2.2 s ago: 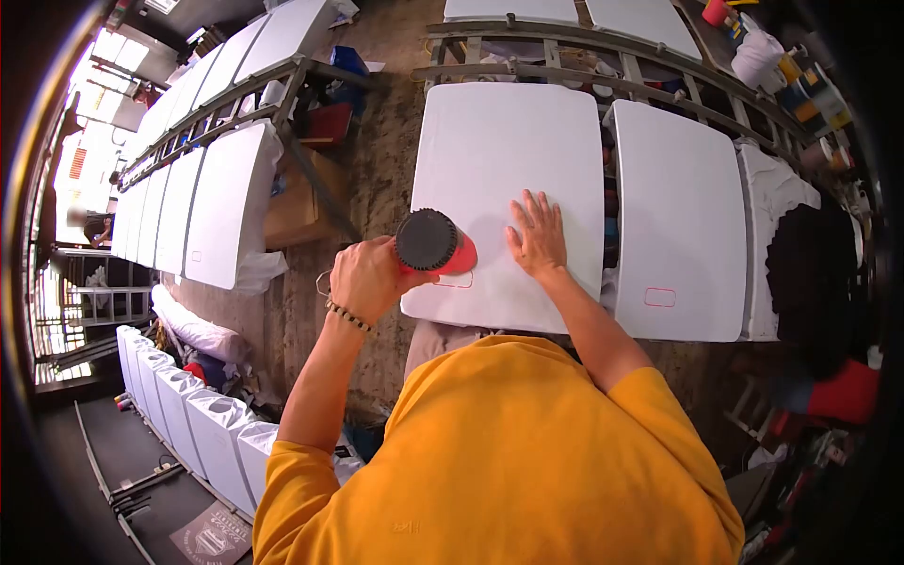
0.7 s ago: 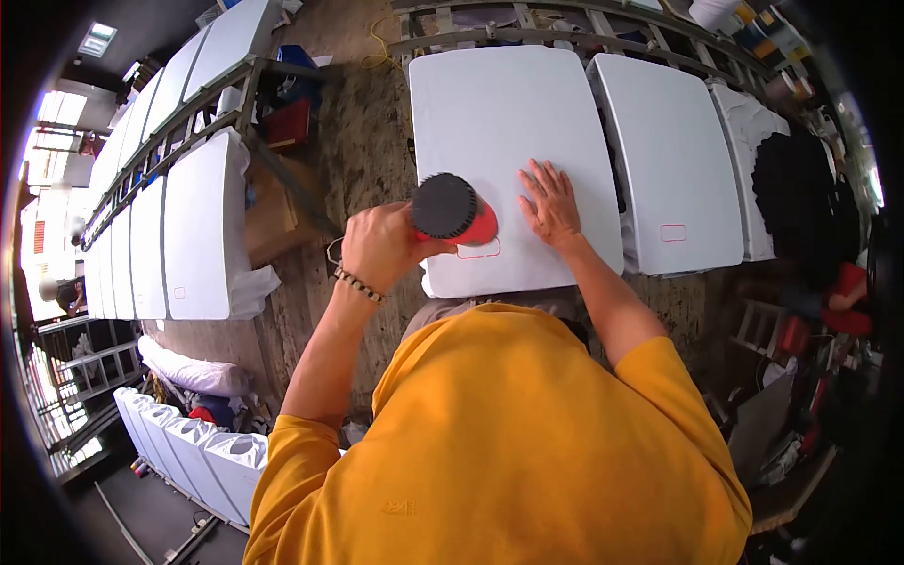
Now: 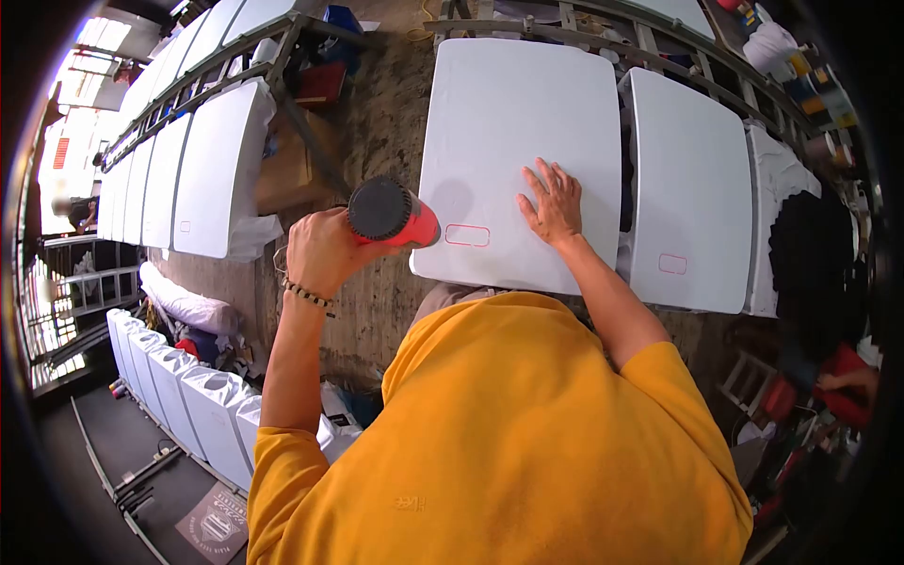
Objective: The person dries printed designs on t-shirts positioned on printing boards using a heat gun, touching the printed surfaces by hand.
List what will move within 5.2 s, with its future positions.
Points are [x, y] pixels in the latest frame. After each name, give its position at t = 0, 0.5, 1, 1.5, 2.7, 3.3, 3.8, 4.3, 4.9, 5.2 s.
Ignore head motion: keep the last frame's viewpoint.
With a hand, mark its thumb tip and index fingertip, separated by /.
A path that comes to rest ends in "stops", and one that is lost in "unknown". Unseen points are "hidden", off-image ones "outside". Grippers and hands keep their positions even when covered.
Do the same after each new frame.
red and black heat gun: [391, 216] [434, 225] [477, 215] [403, 232] [613, 289] [727, 260] [686, 251] [703, 251] [719, 252] [729, 257]
left hand: [396, 252]/[364, 229] [436, 260]/[403, 240] [475, 254]/[439, 232] [420, 265]/[376, 253] [621, 319]/[592, 301] [720, 289]/[705, 262] [692, 282]/[670, 270] [705, 280]/[686, 265] [720, 280]/[702, 264] [728, 281]/[712, 265]

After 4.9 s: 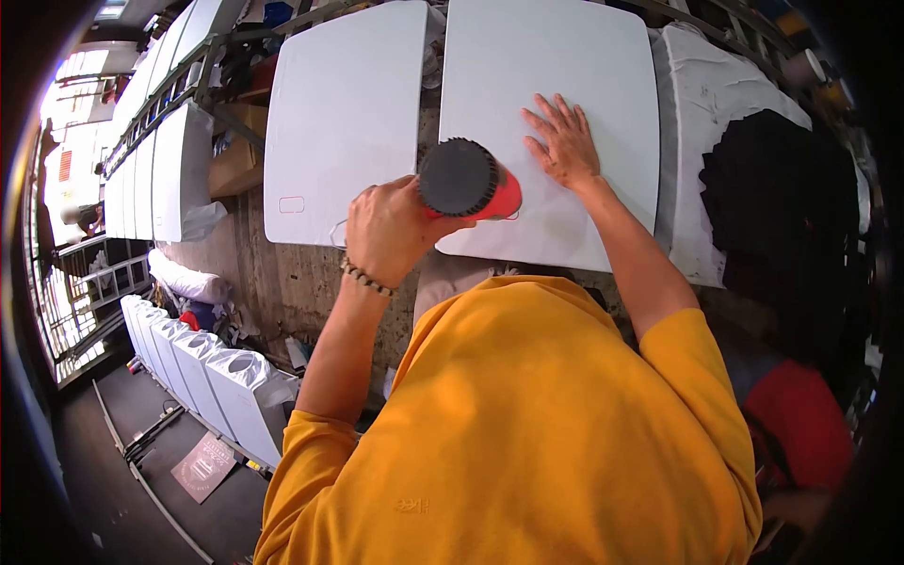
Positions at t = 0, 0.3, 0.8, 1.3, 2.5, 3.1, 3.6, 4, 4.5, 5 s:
red and black heat gun: [468, 184] [498, 189] [409, 188] [482, 190] [486, 207] [438, 204] [429, 193] [399, 198] [496, 199] [403, 212]
left hand: [471, 223]/[431, 204] [497, 223]/[456, 203] [416, 223]/[379, 211] [482, 222]/[444, 205] [477, 229]/[446, 213] [438, 230]/[405, 216] [428, 222]/[396, 207] [407, 226]/[374, 215] [484, 225]/[451, 207] [407, 244]/[377, 227]
right hand: [528, 138]/[525, 111] [530, 135]/[525, 110] [530, 138]/[524, 111] [529, 137]/[526, 111] [530, 136]/[525, 109] [530, 136]/[525, 110] [530, 137]/[524, 111] [530, 138]/[525, 112] [535, 152]/[530, 129] [515, 173]/[512, 142]

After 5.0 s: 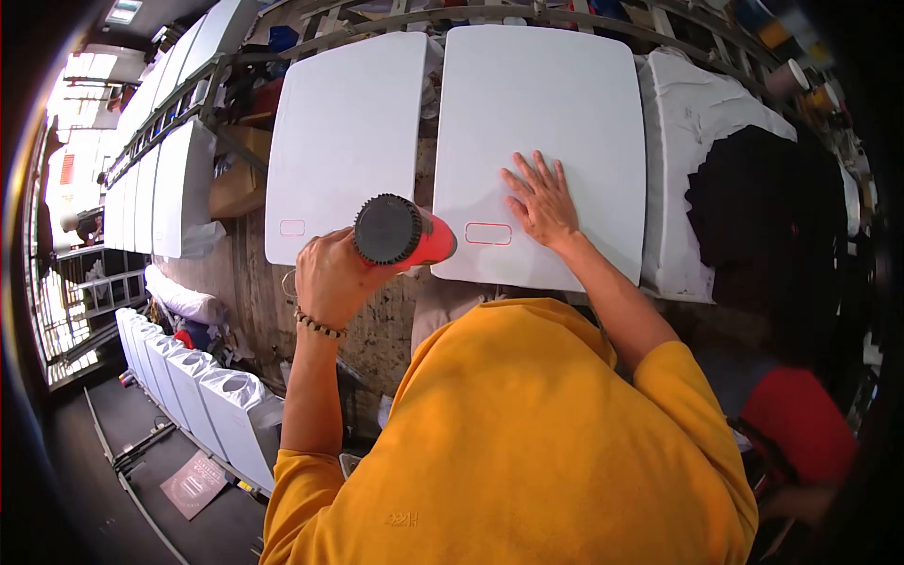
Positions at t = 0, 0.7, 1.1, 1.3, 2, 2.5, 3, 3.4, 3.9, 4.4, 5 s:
red and black heat gun: [403, 234] [462, 218] [381, 250] [335, 269] [228, 236] [214, 227] [222, 231] [241, 216] [209, 229] [167, 307] [123, 339]
black power cord: hidden hidden hidden hidden hidden hidden hidden hidden hidden [214, 261] [181, 309]
left hand: [406, 265]/[378, 248] [456, 250]/[421, 229] [388, 282]/[355, 270] [344, 300]/[313, 289] [233, 260]/[221, 254] [217, 246]/[207, 240] [222, 250]/[213, 242] [239, 237]/[228, 225] [209, 245]/[202, 236] [170, 320]/[165, 312] [127, 345]/[123, 344]
right hand: [508, 200]/[505, 170] [526, 187]/[519, 166] [517, 193]/[513, 162] [517, 186]/[516, 162] [343, 189]/[340, 166] [340, 190]/[337, 166] [338, 190]/[335, 167] [318, 178]/[317, 160] [318, 181]/[316, 157] [225, 245]/[228, 259] [175, 289]/[181, 293]

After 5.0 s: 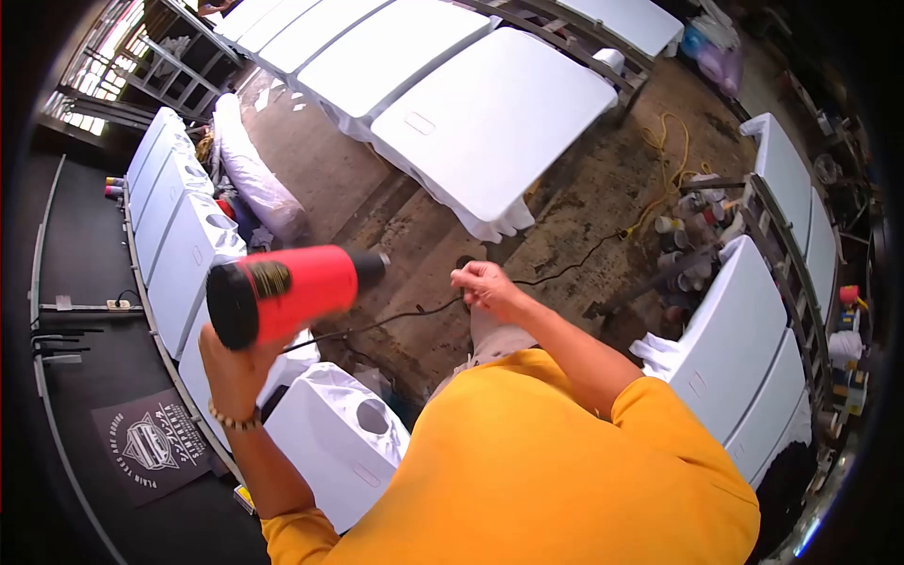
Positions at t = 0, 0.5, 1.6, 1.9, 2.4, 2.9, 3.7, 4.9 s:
red and black heat gun: [292, 292] [389, 94] [371, 58] [392, 62] [383, 60] [416, 73] [386, 70] [377, 62]
left hand: [307, 326]/[279, 304] [384, 112]/[364, 103] [362, 68]/[356, 59] [375, 70]/[370, 60] [369, 70]/[364, 60] [397, 83]/[395, 70] [372, 80]/[371, 68] [365, 71]/[364, 61]
right hand: [455, 266]/[458, 281] [476, 122]/[483, 120] [477, 113]/[485, 102] [478, 112]/[487, 95] [477, 112]/[489, 96] [474, 117]/[483, 104] [471, 118]/[484, 102] [466, 117]/[484, 99]

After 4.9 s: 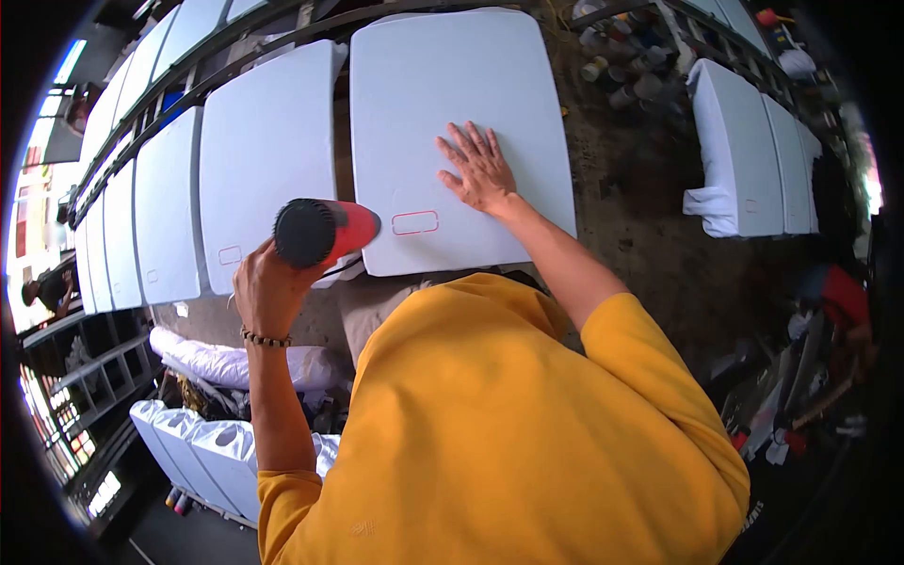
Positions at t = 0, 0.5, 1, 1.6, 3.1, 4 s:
red and black heat gun: [326, 232] [362, 231] [151, 309] [176, 322] [57, 305] [80, 381]
black power cord: hidden hidden [297, 341] [452, 330] [387, 286] [235, 320]
left hand: [333, 259]/[308, 246] [359, 267]/[336, 249] [155, 347]/[165, 330] [191, 368]/[204, 329] [69, 340]/[74, 307] [89, 399]/[83, 379]
right hand: [443, 173]/[439, 136] [502, 166]/[490, 164] [349, 331]/[346, 326] [522, 324]/[524, 320] [527, 408]/[530, 407] [303, 327]/[315, 328]

